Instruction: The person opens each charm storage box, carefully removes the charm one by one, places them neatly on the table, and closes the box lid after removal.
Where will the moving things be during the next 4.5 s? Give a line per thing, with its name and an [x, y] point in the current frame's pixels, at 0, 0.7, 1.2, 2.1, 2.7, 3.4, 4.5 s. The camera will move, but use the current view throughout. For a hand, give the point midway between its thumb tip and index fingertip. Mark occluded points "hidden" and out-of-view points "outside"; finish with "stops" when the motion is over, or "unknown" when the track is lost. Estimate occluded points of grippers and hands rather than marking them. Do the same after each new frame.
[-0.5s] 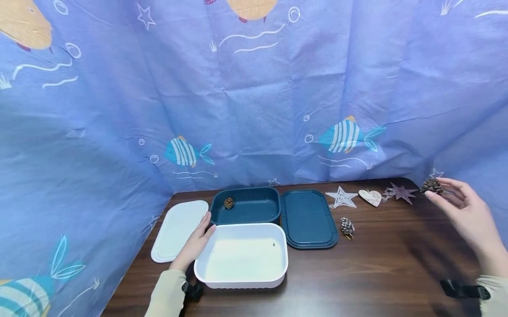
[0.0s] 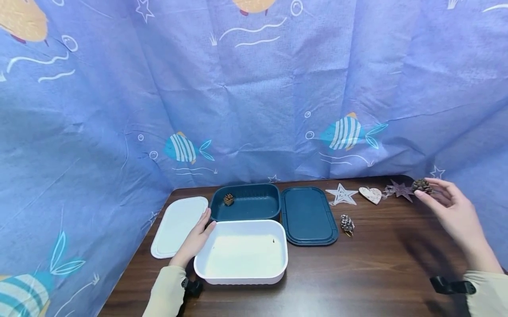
round dark brown pine cone: [421, 187] [399, 198] [388, 207] [382, 220] stops
right hand: [427, 185] [401, 199] [389, 208] [380, 220] stops

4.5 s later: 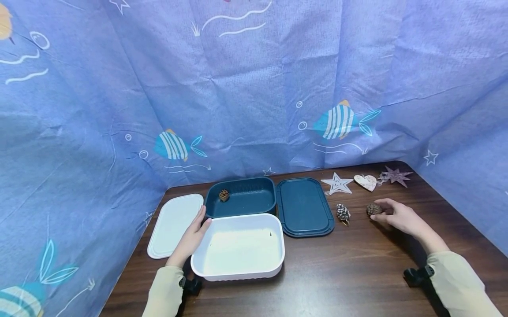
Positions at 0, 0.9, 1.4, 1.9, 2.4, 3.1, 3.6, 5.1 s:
right hand: [375, 210] [375, 200] [361, 183] [345, 153] [324, 136] [285, 136] [253, 143] [217, 185]

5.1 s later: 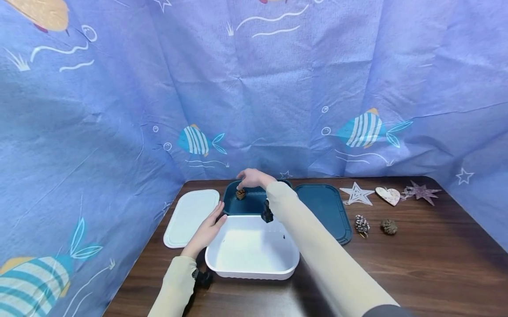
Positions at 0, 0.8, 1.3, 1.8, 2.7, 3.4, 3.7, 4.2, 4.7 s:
golden brown pine cone with string: [240, 194] [236, 192] [233, 204] [232, 204] [236, 187] [263, 164] [286, 153] [337, 145] [392, 151]
right hand: [236, 183] [232, 196] [233, 205] [229, 208] [232, 191] [259, 166] [283, 154] [335, 144] [392, 148]

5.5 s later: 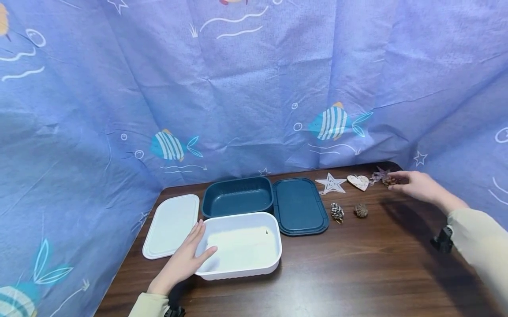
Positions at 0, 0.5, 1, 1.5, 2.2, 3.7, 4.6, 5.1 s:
golden brown pine cone with string: [389, 180] [385, 199] [387, 206] stops
right hand: [391, 180] [386, 197] [388, 203] [388, 205] [390, 207] [347, 152] [317, 153] [313, 161]

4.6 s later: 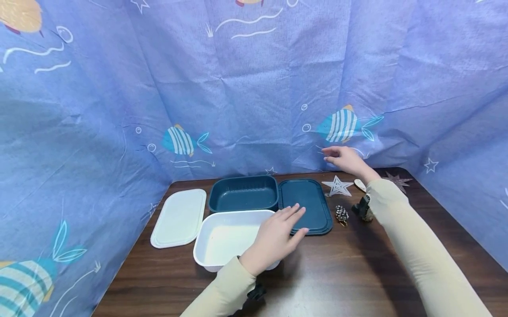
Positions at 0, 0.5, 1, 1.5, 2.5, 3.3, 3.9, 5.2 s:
dark teal box lid: [306, 205] [306, 205] [306, 205] [306, 206] [305, 206] [309, 211] [312, 212] [314, 182]
left hand: [308, 221] [329, 230] [328, 236] [327, 243] [326, 247] [324, 263] [328, 259] [312, 224]
right hand: [325, 154] [320, 162] [315, 174] [312, 180] [311, 181] [312, 184] [320, 182] [343, 146]

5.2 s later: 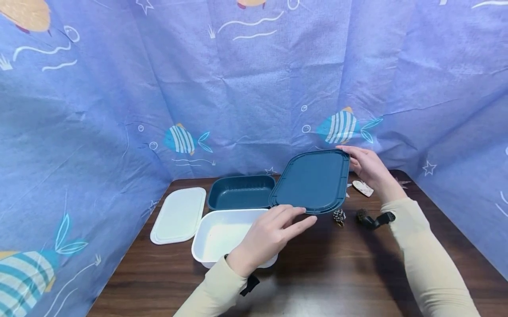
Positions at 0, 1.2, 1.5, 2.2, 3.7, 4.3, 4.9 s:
dark teal box lid: [311, 182] [303, 183] [291, 179] [258, 158] [236, 160] [239, 175] [241, 183]
left hand: [308, 223] [271, 221] [237, 209] [190, 180] [192, 165] [203, 175] [208, 183]
right hand: [341, 148] [348, 144] [332, 143] [304, 149] [280, 163] [276, 181] [274, 190]

